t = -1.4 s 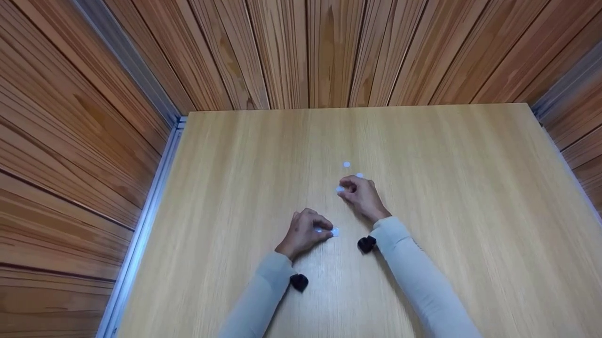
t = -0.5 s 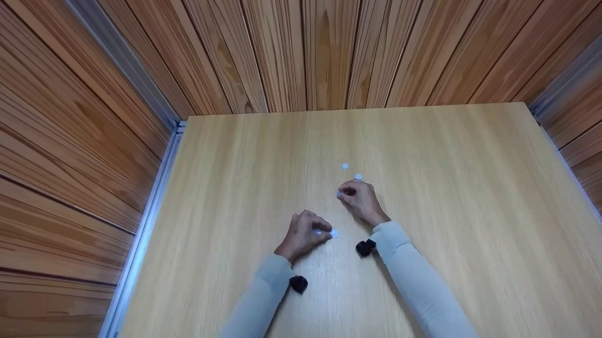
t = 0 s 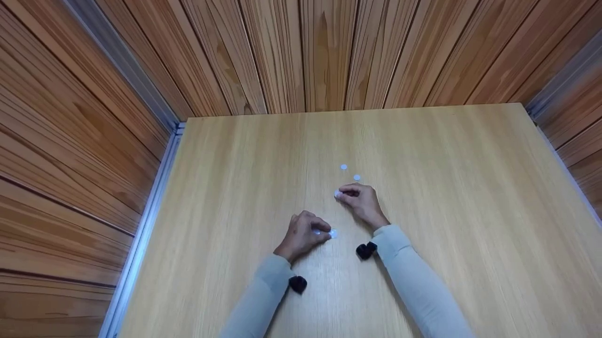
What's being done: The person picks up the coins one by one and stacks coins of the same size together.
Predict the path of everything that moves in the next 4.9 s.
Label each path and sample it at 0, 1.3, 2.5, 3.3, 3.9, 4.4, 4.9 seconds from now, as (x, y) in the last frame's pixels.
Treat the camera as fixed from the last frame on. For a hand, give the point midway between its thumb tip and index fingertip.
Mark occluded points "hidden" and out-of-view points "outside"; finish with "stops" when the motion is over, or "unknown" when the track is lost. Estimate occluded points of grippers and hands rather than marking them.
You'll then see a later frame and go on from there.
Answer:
silver coin: (338, 194) (346, 212) (337, 232) stops
right hand: (342, 193) (351, 211) (341, 231) stops

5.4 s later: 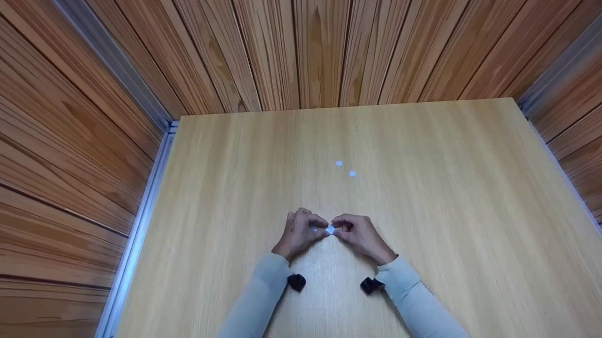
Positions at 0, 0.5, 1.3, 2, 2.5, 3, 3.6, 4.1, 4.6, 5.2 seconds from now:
small silver coin: (352, 174) (352, 174) (352, 174) (351, 173) (352, 173) (352, 174) (353, 184) (355, 198) (354, 211) (354, 225)
right hand: (337, 228) (347, 214) (352, 185) (356, 173) (356, 172) (355, 172) (357, 182) (358, 197) (357, 210) (356, 225)

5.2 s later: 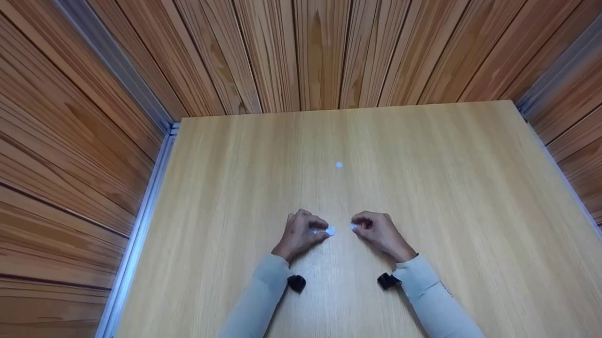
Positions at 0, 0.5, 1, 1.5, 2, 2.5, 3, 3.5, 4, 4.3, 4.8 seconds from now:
left hand: (333, 230) (334, 230) (335, 228) (345, 230) (352, 231) stops
right hand: (356, 226) (354, 230) (354, 231) (355, 231) (356, 231) (356, 233) (358, 230) (363, 214) (361, 182) (357, 172) (348, 167)

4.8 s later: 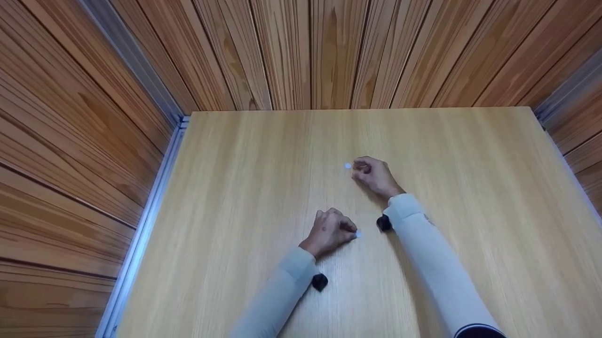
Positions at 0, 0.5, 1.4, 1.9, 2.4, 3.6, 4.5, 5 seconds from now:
small silver coin: (348, 166) (348, 167) (351, 174) (356, 182) (357, 190) (371, 210) (363, 232) (361, 233)
right hand: (358, 168) (353, 167) (354, 172) (358, 181) (359, 189) (375, 207) (369, 230) (367, 231)

